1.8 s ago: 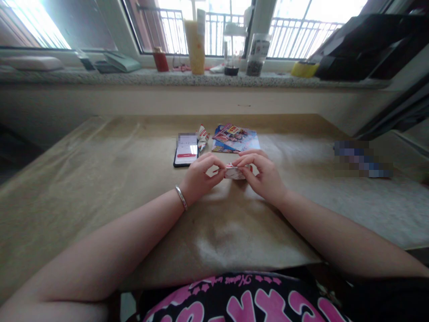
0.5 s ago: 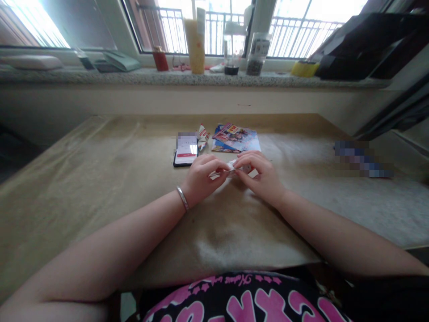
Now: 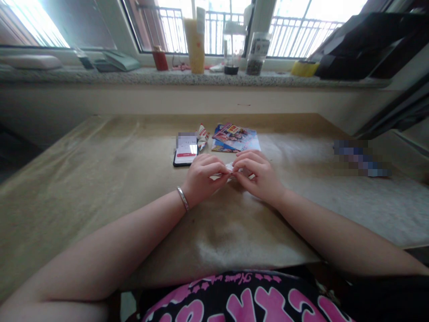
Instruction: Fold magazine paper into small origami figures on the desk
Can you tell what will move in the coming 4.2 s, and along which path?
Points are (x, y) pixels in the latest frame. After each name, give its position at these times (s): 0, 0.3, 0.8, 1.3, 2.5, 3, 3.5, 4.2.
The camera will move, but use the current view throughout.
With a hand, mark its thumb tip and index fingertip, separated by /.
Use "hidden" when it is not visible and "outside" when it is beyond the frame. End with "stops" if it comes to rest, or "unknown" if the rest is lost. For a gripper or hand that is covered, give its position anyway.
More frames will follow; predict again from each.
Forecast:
left hand: (232, 173)/(227, 176) (232, 174)/(227, 175) (231, 174)/(225, 176) (230, 175)/(226, 176) (228, 172)/(222, 175) (224, 170)/(221, 171) (216, 165)/(215, 164) (212, 158)/(214, 155)
right hand: (236, 174)/(234, 174) (235, 173)/(234, 175) (235, 174)/(234, 176) (234, 175)/(233, 176) (235, 171)/(235, 172) (238, 170)/(237, 171) (243, 168)/(242, 169) (235, 174)/(234, 175)

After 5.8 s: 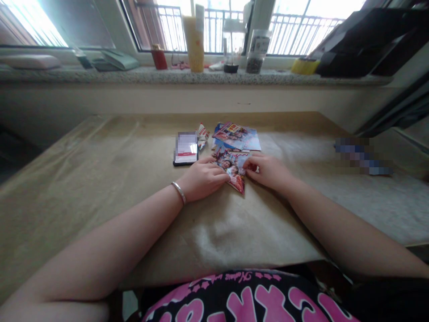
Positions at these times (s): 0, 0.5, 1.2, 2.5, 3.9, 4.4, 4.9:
left hand: (227, 182)/(230, 182) (227, 190)/(237, 186) (224, 190)/(239, 187) (223, 192)/(238, 189) (224, 192)/(239, 189) (224, 192)/(240, 191) (225, 192)/(239, 188)
right hand: (248, 171)/(244, 170) (243, 170)/(240, 170) (241, 166)/(239, 165) (239, 158)/(234, 156) (239, 162)/(242, 146) (237, 162)/(234, 156) (238, 160)/(243, 144)

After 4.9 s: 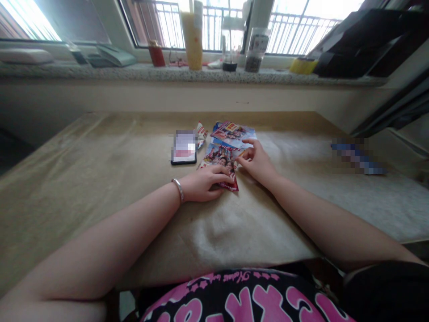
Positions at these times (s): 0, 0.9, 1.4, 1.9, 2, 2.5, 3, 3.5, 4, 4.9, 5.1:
left hand: (223, 191)/(237, 187) (225, 189)/(228, 153) (227, 183)/(225, 142) (224, 173)/(220, 139) (223, 171)/(218, 138) (224, 171)/(221, 141) (227, 170)/(225, 157) (229, 170)/(223, 160) (226, 165)/(220, 165) stops
right hand: (236, 159)/(241, 143) (234, 166)/(241, 165) (232, 170)/(233, 171) (236, 167)/(229, 168) (236, 168)/(229, 167) (230, 170)/(227, 166) (231, 167)/(225, 167) (234, 162)/(234, 165) stops

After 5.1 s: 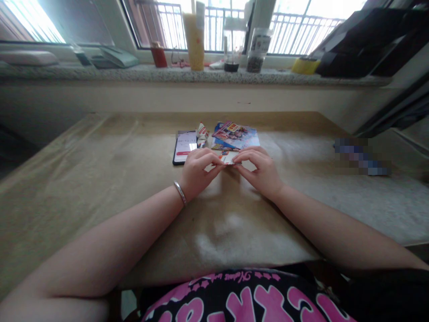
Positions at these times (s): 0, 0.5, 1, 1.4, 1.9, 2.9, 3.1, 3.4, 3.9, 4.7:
left hand: (227, 165)/(221, 166) (228, 167)/(224, 168) (225, 167)/(225, 168) (225, 169)/(221, 171) (229, 170)/(226, 171) (227, 170)/(222, 175) (225, 169)/(222, 174) (227, 170)/(222, 172) (228, 170)/(219, 174) (213, 156)/(217, 157)

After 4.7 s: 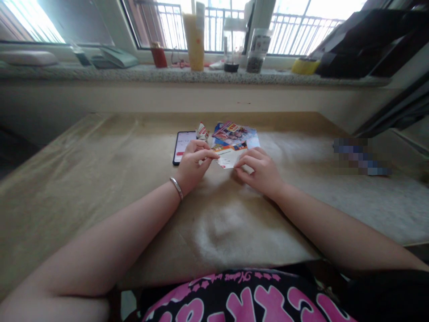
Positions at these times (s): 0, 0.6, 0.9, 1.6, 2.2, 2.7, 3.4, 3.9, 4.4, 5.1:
folded colorful magazine paper: (229, 158) (229, 160) (232, 159) (232, 163) (232, 167) (229, 167) (224, 166) stops
left hand: (213, 156)/(218, 157) (215, 165)/(223, 171) (221, 173)/(225, 176) (226, 179)/(240, 167) (229, 185)/(230, 184) (227, 189)/(236, 186) (225, 190)/(236, 187) (226, 190)/(235, 186) (228, 190)/(236, 182) (229, 190)/(238, 182)
right hand: (238, 169)/(237, 170) (237, 167)/(236, 165) (241, 165)/(237, 153) (247, 169)/(245, 170) (246, 173)/(245, 175) (244, 176)/(240, 178) (239, 171)/(238, 171) (244, 166)/(241, 167) (240, 169)/(240, 170) (243, 164)/(239, 164)

